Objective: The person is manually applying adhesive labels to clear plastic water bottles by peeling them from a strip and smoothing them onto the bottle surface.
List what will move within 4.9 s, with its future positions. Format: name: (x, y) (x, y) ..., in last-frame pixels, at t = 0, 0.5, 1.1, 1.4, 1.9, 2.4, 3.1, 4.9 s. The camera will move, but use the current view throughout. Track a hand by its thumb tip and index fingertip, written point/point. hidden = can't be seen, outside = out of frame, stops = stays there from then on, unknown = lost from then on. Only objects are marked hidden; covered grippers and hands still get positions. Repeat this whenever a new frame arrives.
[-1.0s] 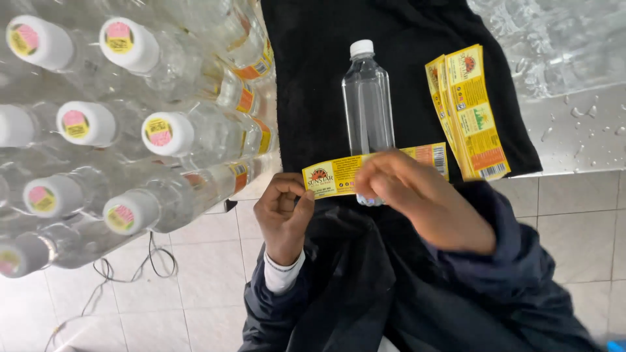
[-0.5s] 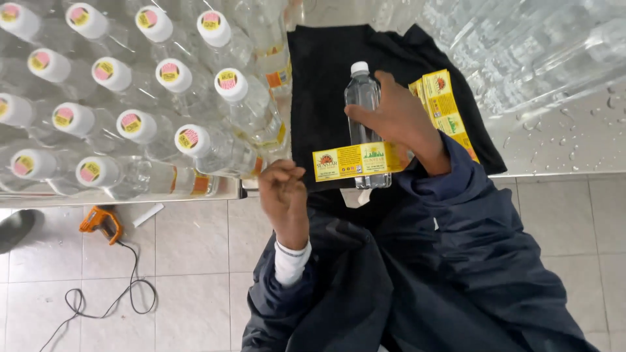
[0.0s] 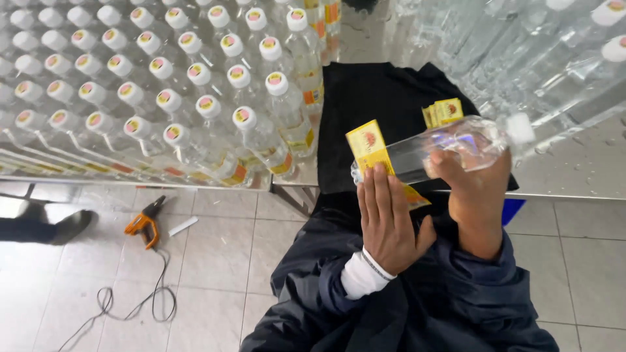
clear plastic water bottle: (445, 152) (413, 208) (391, 177) (369, 175) (415, 250) (368, 201) (244, 155) (244, 155)
yellow adhesive label: (381, 166) (388, 225) (404, 215) (398, 201) (377, 221) (358, 239) (265, 176) (265, 176)
left hand: (429, 216)/(395, 176) (387, 193)/(412, 180) (403, 170)/(391, 149) (379, 165)/(356, 143) (413, 277)/(446, 234) (365, 224)/(361, 172) (259, 176)/(237, 176) (350, 180)/(341, 157)
right hand: (433, 150)/(463, 122) (411, 182)/(396, 150) (409, 164)/(400, 162) (375, 205)/(401, 178) (406, 282)/(431, 241) (368, 235)/(357, 205) (277, 190)/(285, 158) (318, 177)/(327, 152)

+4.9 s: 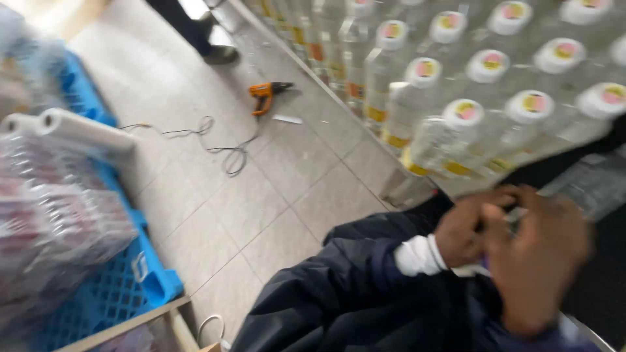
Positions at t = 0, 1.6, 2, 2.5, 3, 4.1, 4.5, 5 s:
clear plastic water bottle: (582, 188) (603, 240) (622, 245) stops
yellow adhesive label: hidden hidden outside (575, 226) (569, 230) (596, 276) (560, 268) (565, 268)
white label backing paper: hidden hidden outside (575, 226) (575, 287) hidden hidden hidden
left hand: (501, 232)/(512, 203) (582, 300)/(616, 289) (581, 322)/(598, 297) (565, 295)/(565, 290) (581, 287)/(568, 286) (608, 350)/(623, 347) (605, 344)/(610, 339) (596, 335)/(607, 341)
right hand: (478, 206)/(506, 189) (575, 314)/(609, 322) outside (550, 291)/(603, 289) (595, 311)/(577, 289) (598, 338)/(603, 332) (588, 337)/(575, 311) (608, 346)/(579, 311)

